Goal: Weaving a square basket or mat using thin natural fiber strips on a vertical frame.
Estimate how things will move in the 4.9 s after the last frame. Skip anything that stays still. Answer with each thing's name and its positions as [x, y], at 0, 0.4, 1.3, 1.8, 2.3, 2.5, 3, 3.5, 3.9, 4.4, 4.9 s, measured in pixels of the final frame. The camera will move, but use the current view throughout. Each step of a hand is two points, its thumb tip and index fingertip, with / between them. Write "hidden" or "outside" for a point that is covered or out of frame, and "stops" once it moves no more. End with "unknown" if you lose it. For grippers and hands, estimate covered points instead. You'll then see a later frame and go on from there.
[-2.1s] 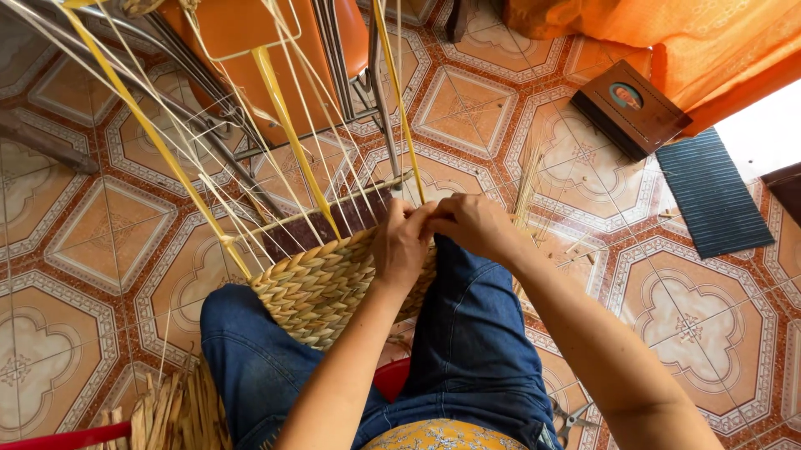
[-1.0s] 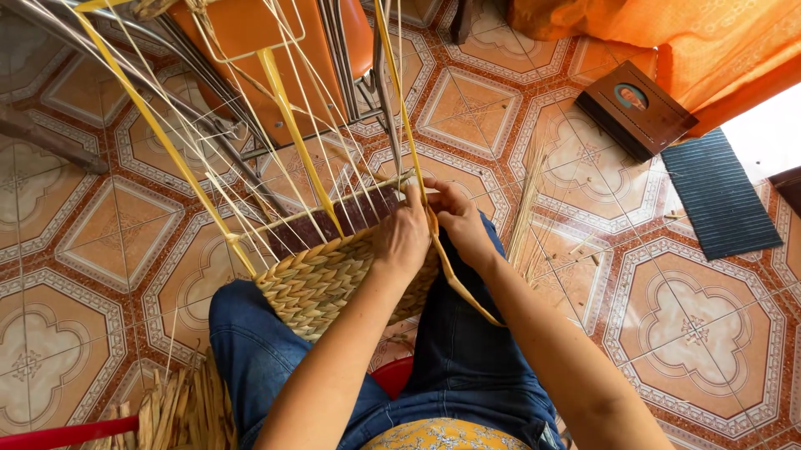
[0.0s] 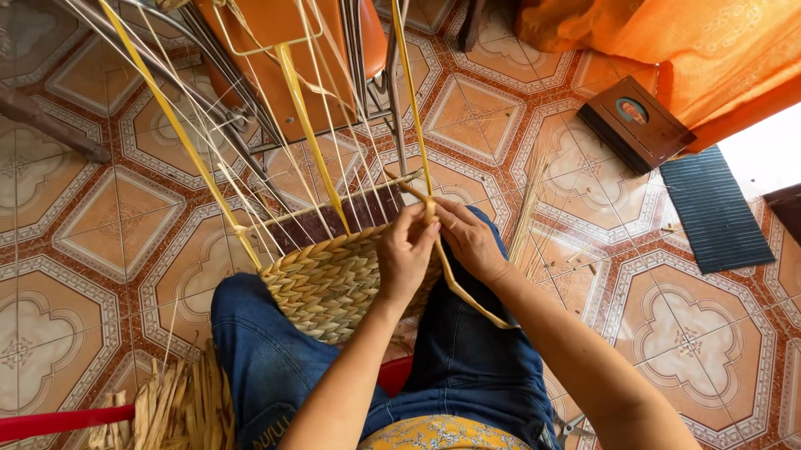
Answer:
yellow wire basket frame with woven panel: [332, 247] [336, 246] [340, 244] [340, 242] [337, 246] [343, 240] [338, 243] [338, 244] [348, 239] stops
long dried fiber strip: [454, 285] [464, 265] [462, 251] [484, 246] [435, 205] [360, 170] [216, 289] [288, 288] [265, 311] [270, 319] [265, 313]
short dried fiber strip: [416, 194] [399, 191] [426, 273] [430, 269] [424, 281] [417, 269] [416, 264] [423, 212] [389, 202] [381, 192] [318, 244]
left hand: [434, 222]/[427, 209] [418, 222]/[414, 225] [414, 231]/[415, 221] [433, 193]/[425, 197] [431, 213]/[394, 166] [396, 221]/[326, 183] [410, 217]/[402, 210] [407, 239]/[406, 205] [387, 209]/[379, 204] [416, 225]/[414, 219] [401, 242]/[383, 221]
right hand: [436, 225]/[430, 205] [432, 211]/[429, 193] [430, 199]/[432, 191] [440, 193]/[437, 190] [433, 195]/[426, 195] [421, 202]/[423, 196] [422, 209]/[422, 200] [436, 186]/[434, 183] [407, 208]/[408, 199] [409, 205]/[408, 200] [411, 203]/[415, 195]

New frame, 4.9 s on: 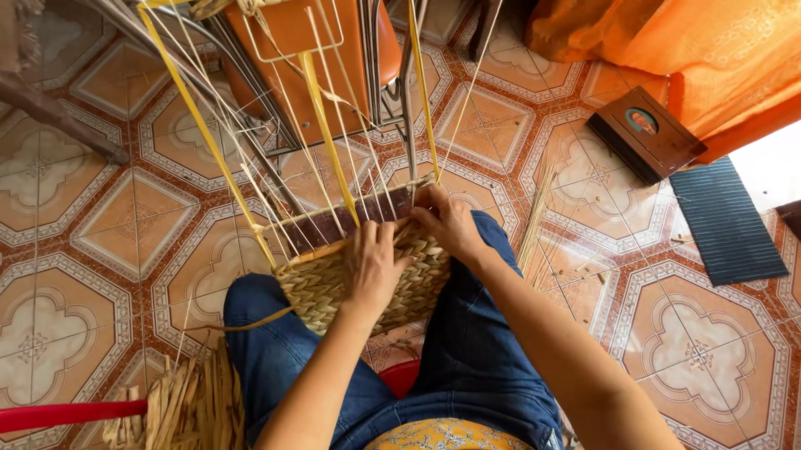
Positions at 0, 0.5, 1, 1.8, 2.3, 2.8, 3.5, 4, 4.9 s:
long dried fiber strip: [269, 319] [279, 309] [315, 239] [323, 269] [236, 330] [227, 299] [242, 293] [241, 293] [295, 186]
short dried fiber strip: [323, 251] [341, 241] [334, 238] [281, 265] [362, 272] [303, 267] [311, 259] [370, 238] hidden
left hand: [405, 250]/[387, 229] [394, 256]/[386, 257] [394, 228]/[390, 218] [373, 245]/[339, 209] [274, 252]/[254, 240] [374, 246]/[376, 227] [392, 235]/[391, 232] [375, 261]/[358, 247] [372, 235]/[373, 232]
right hand: [416, 212]/[419, 204] [410, 236]/[397, 217] [404, 222]/[402, 213] [400, 227]/[396, 222] [398, 216]/[400, 211] [402, 226]/[396, 216] [392, 221]/[391, 213] [390, 221]/[394, 215] [381, 225]/[380, 215]

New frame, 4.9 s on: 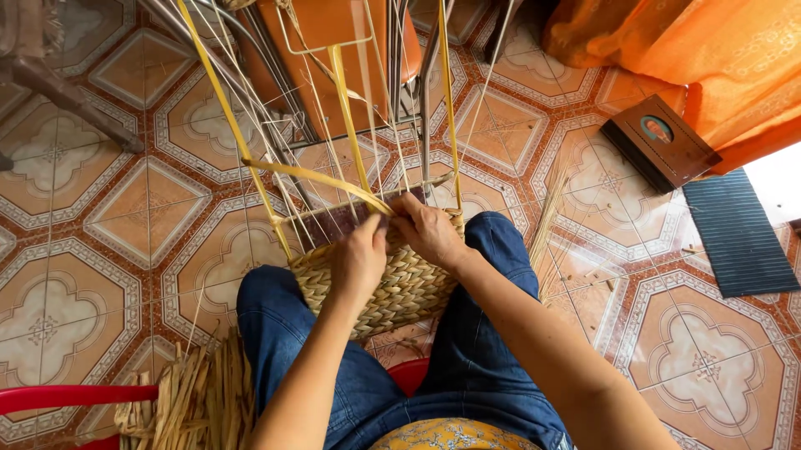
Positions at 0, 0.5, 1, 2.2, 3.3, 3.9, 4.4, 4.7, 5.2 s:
long dried fiber strip: [313, 176] [351, 209] [343, 225] [270, 280] [283, 288] [293, 296] [366, 391] [371, 383] [375, 372]
short dried fiber strip: hidden hidden [359, 256] [345, 221] [377, 251] [378, 258] [380, 277] [379, 277] [380, 266]
left hand: [387, 228]/[388, 226] [396, 207]/[386, 203] [261, 241]/[282, 194] [369, 235]/[353, 231] [360, 216]/[362, 214] [364, 286]/[361, 292] [254, 376]/[255, 358] [185, 349]/[186, 343] [214, 325]/[212, 313]
right hand: [396, 219]/[395, 209] [400, 214]/[401, 207] [389, 216]/[391, 215] [379, 228]/[380, 218] [383, 222]/[381, 205] [418, 239]/[410, 227] [390, 267]/[376, 257] stops

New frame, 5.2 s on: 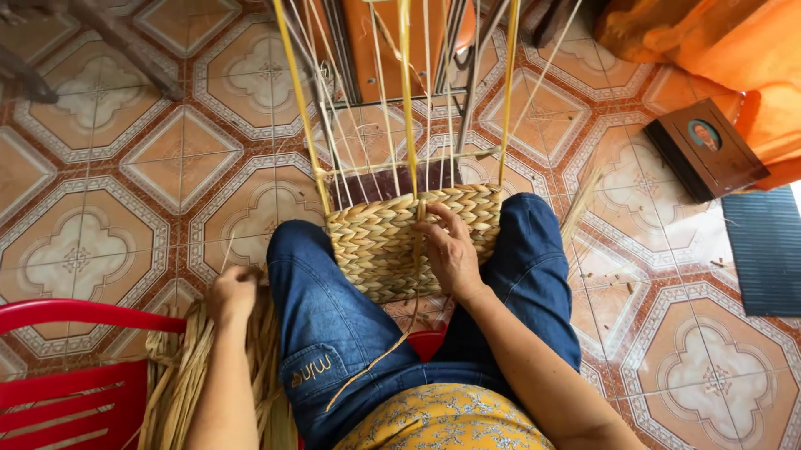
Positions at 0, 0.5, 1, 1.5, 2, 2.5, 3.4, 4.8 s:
long dried fiber strip: [403, 337] [407, 336] [420, 338] [421, 341] [428, 339] [348, 359] [353, 191] [284, 229]
dried fiber strip: [250, 294] [275, 288] [310, 280] [305, 279] [306, 267] [270, 280] [298, 286] [372, 211]
right hand: [432, 239]/[417, 227] [433, 229]/[426, 215] [431, 199]/[432, 187] [433, 191]/[433, 182] [432, 188]/[430, 181] [436, 194]/[429, 183] [415, 199]/[413, 184] [386, 213]/[389, 203]

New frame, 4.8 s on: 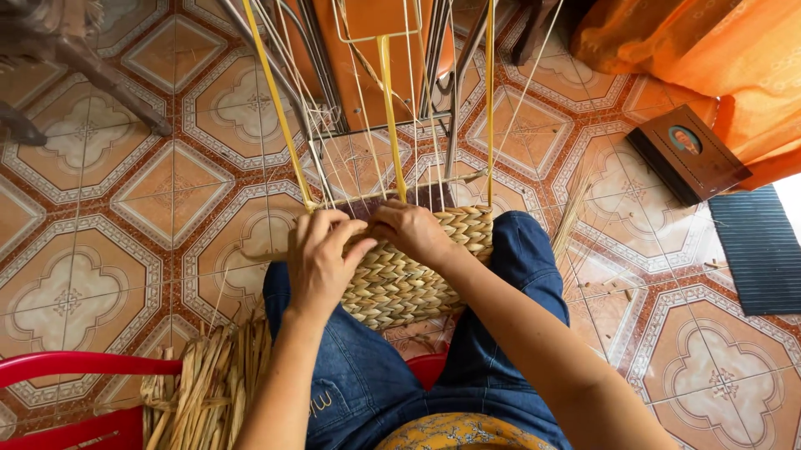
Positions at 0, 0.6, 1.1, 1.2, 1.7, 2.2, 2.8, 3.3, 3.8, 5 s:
long dried fiber strip: [269, 256] [317, 245] [353, 237] [352, 238] [360, 230] [330, 221] [296, 211] [256, 285] [292, 286] [292, 286]
dried fiber strip: [357, 233] [256, 239] [268, 259] [270, 263] [281, 244] [271, 248] [258, 252] [257, 244] [288, 261] [288, 261]
left hand: [369, 241]/[357, 229] [315, 200]/[348, 204] [350, 246]/[335, 237] [351, 249]/[338, 248] [365, 245]/[351, 236] [339, 234]/[327, 234] [311, 207]/[334, 213] [332, 238]/[321, 236] [241, 283]/[227, 277] [247, 333]/[249, 329]
right hand: [371, 234]/[373, 224] [378, 215]/[381, 209] [370, 221]/[375, 216] [372, 219]/[378, 214] [379, 212]/[378, 205] [358, 226]/[359, 219] [363, 220]/[365, 214] [357, 229]/[361, 221] [374, 228]/[364, 213] [411, 245]/[403, 246]

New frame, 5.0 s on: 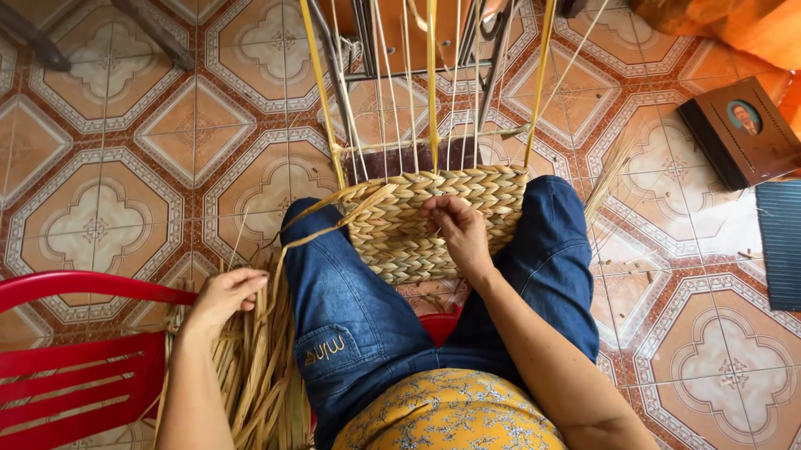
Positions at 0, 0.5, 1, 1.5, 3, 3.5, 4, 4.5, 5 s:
long dried fiber strip: [313, 235] [313, 235] [313, 235] [296, 257] [354, 194] [283, 158] [345, 195] [316, 201] [257, 228]
wide dried fiber strip: [260, 319] [236, 313] [51, 241] [266, 260] [242, 271] [271, 261] [263, 263] [265, 258] [250, 177]
left hand: [264, 281]/[265, 278] [224, 248]/[227, 244] [115, 166]/[93, 140] [383, 196]/[381, 184] [357, 196]/[344, 187] [374, 173]/[374, 174] [347, 199]/[339, 181] [357, 216]/[352, 200] [355, 198]/[346, 189]
right hand: [434, 209]/[425, 209] [432, 209]/[423, 210] [428, 214]/[420, 212] [403, 189]/[409, 185] [373, 195]/[374, 185] [390, 183]/[387, 175] [377, 188]/[380, 185] [385, 178]/[388, 173] [364, 190]/[369, 180]

